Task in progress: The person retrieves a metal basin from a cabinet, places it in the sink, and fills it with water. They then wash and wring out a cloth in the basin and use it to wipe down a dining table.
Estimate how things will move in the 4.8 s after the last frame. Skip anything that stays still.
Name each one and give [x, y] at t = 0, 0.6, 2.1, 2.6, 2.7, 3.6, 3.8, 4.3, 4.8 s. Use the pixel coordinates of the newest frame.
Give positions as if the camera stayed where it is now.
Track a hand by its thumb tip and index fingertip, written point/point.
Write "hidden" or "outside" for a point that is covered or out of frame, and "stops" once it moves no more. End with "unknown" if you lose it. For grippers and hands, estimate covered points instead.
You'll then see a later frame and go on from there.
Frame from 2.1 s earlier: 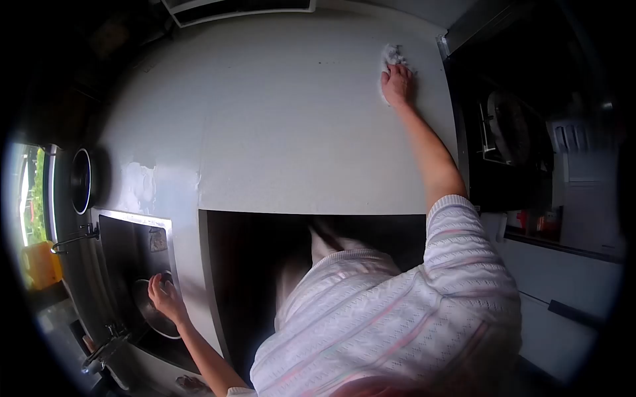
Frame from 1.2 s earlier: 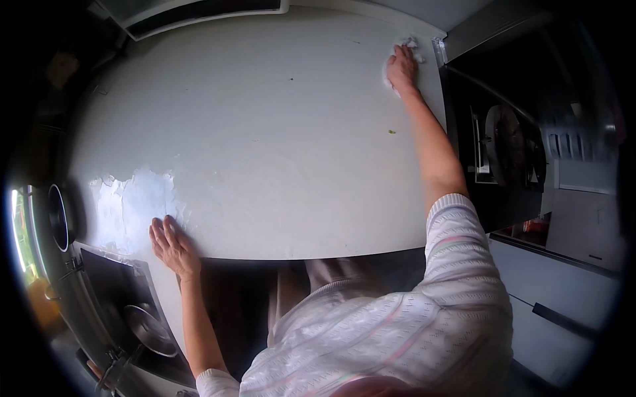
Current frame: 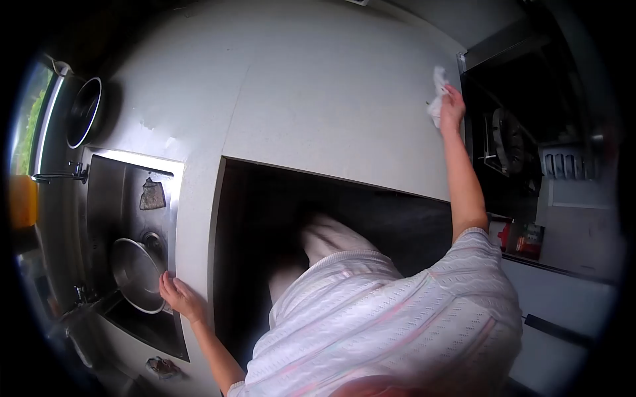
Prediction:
white cloth: [438, 96] [316, 31] [134, 247] [128, 287] [141, 302] stops
blue-trimmed cloth: [161, 369] [161, 369] [161, 369] [161, 369] [154, 365] [132, 315] [133, 315] [145, 289] [148, 279]
brown rag: [167, 366] [167, 366] [167, 366] [167, 366] [166, 361] [152, 279] [154, 269] [157, 276] [148, 276]
round metal basin: [138, 275] [138, 275] [151, 270] [142, 278] stops
left hand: [174, 280]/[165, 273] [173, 273]/[165, 266] [156, 272]/[152, 267] [135, 337]/[131, 336] [143, 368]/[137, 371] [122, 329]/[121, 320] [124, 328]/[124, 319] [134, 297]/[135, 292] [151, 285]/[143, 283]
right hand: [445, 95]/[445, 86] [313, 37]/[307, 29] [138, 233]/[134, 226] [126, 274]/[126, 271] [143, 270]/[139, 265] [145, 287]/[141, 282] [149, 275]/[149, 272] [153, 272]/[149, 268] [143, 277]/[143, 268]

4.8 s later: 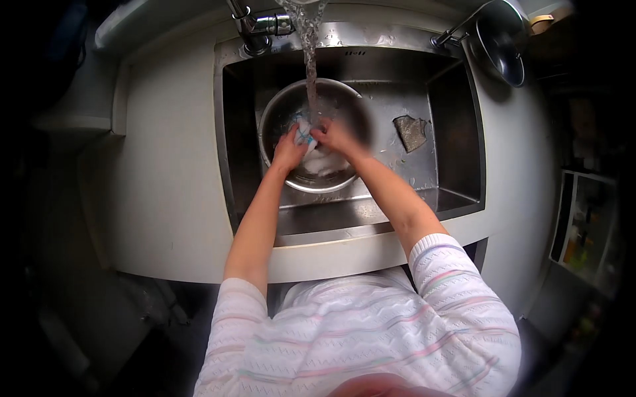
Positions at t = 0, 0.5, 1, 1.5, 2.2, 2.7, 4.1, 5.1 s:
white cloth: [320, 163] [320, 163] [323, 137] [325, 118] [308, 124] [300, 130] [314, 123] [348, 149]
blue-trimmed cloth: [304, 134] [300, 140] [297, 131] [296, 124] [301, 155] stops
brown rag: [323, 144] [329, 138] [318, 149] [303, 165] stops
left hand: [303, 144]/[294, 125] [290, 127]/[294, 125] [289, 130]/[294, 136] [301, 152]/[294, 136] [293, 126]/[290, 117] [286, 130]/[295, 132] [300, 139]/[309, 141] [357, 151]/[361, 148]
right hand: [314, 132]/[320, 126] [326, 118]/[334, 120] [312, 150]/[315, 143] [328, 142]/[335, 125] [325, 119]/[332, 114] [301, 145]/[302, 138] [340, 125]/[341, 118] [337, 105]/[335, 106]

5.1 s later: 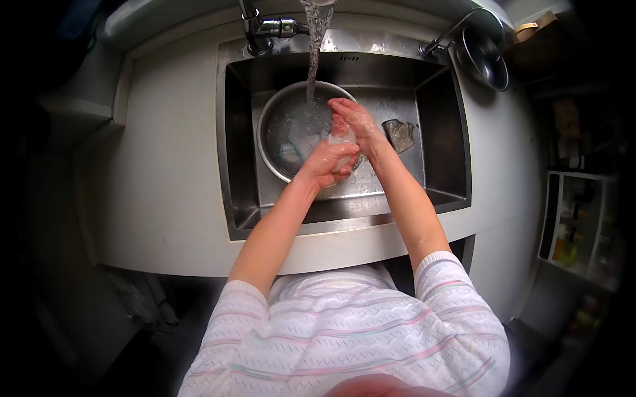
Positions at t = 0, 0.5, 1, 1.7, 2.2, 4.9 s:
white cloth: [341, 145] [346, 141] [345, 159] [310, 167] [322, 197] outside
left hand: [350, 146]/[353, 144] [353, 148]/[354, 159] [356, 173]/[354, 168] [303, 166]/[299, 172] [306, 188]/[300, 179] unknown
right hand: [332, 104]/[329, 105] [357, 89]/[348, 94] [342, 112]/[343, 128] [320, 165]/[315, 155] [355, 199]/[345, 175] unknown

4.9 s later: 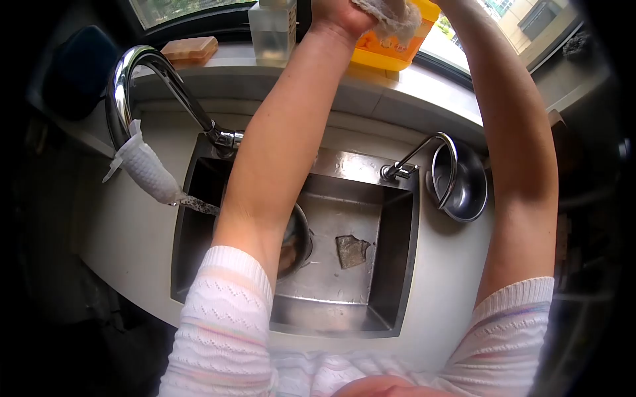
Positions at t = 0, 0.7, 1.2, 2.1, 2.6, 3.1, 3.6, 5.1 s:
white cloth: [390, 18] [297, 313] [231, 330] [152, 337] [163, 346] [167, 354] [161, 363] [105, 383]
chrome faucet handle: [238, 139] [238, 139] [238, 139] [238, 139] [239, 151] [233, 160] [207, 162] hidden
left hand: outside [275, 289]/[300, 285] [201, 320]/[221, 311] [129, 331]/[143, 322] [137, 343]/[151, 332] [144, 353]/[155, 339] [141, 359]/[150, 346] [100, 387]/[96, 378]
right hand: outside [335, 259]/[328, 246] [289, 267]/[286, 259] [280, 236]/[285, 223] [251, 161]/[255, 150] [250, 163]/[249, 157] [244, 193]/[239, 181] [101, 378]/[100, 376]

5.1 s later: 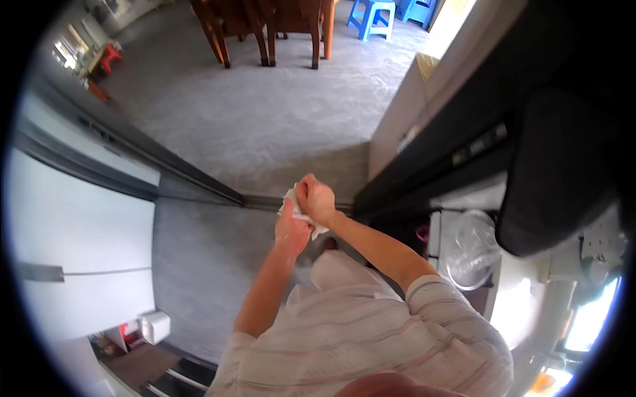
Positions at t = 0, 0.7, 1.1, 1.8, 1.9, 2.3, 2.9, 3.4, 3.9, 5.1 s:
white cloth: [301, 210] [297, 77] [330, 37] [407, 10] [414, 11] outside outside outside outside outside
blue plastic stool: [373, 15] [373, 15] [373, 15] [373, 15] [373, 15] [373, 15] [369, 18] [369, 16] [377, 3] [377, 3]
left hand: [286, 196]/[308, 187] [285, 60]/[291, 64] [320, 31]/[323, 35] outside/[367, 3] outside/[374, 1] outside outside outside outside outside/[412, 1]
right hand: [299, 187]/[304, 186] [313, 68]/[304, 80] [340, 28]/[333, 34] [413, 8]/[408, 11] [420, 10]/[416, 12] outside outside outside outside outside

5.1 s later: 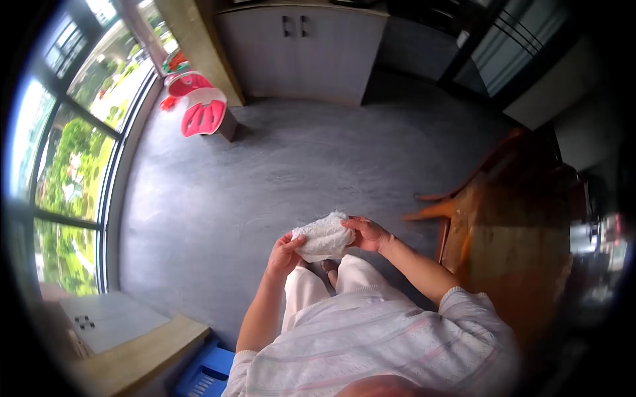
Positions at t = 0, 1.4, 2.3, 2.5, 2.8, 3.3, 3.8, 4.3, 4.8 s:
white cloth: [324, 237] [506, 326] [545, 275] [545, 221] [507, 254] [550, 236] [511, 192] [482, 348] [479, 280]
left hand: [294, 235]/[302, 230] [497, 204]/[504, 199] [503, 209]/[505, 200] [502, 207]/[505, 198] [502, 206]/[506, 198] [500, 202]/[506, 195] [508, 195]/[509, 184] [448, 193]/[451, 188] [485, 224]/[491, 216]
right hand: [343, 222]/[332, 222] [505, 320]/[512, 321] [547, 270]/[548, 271] [535, 226]/[538, 224] [508, 270]/[511, 259] [549, 228]/[552, 225] [503, 207]/[507, 198] [480, 341]/[482, 344] [473, 299]/[482, 289]

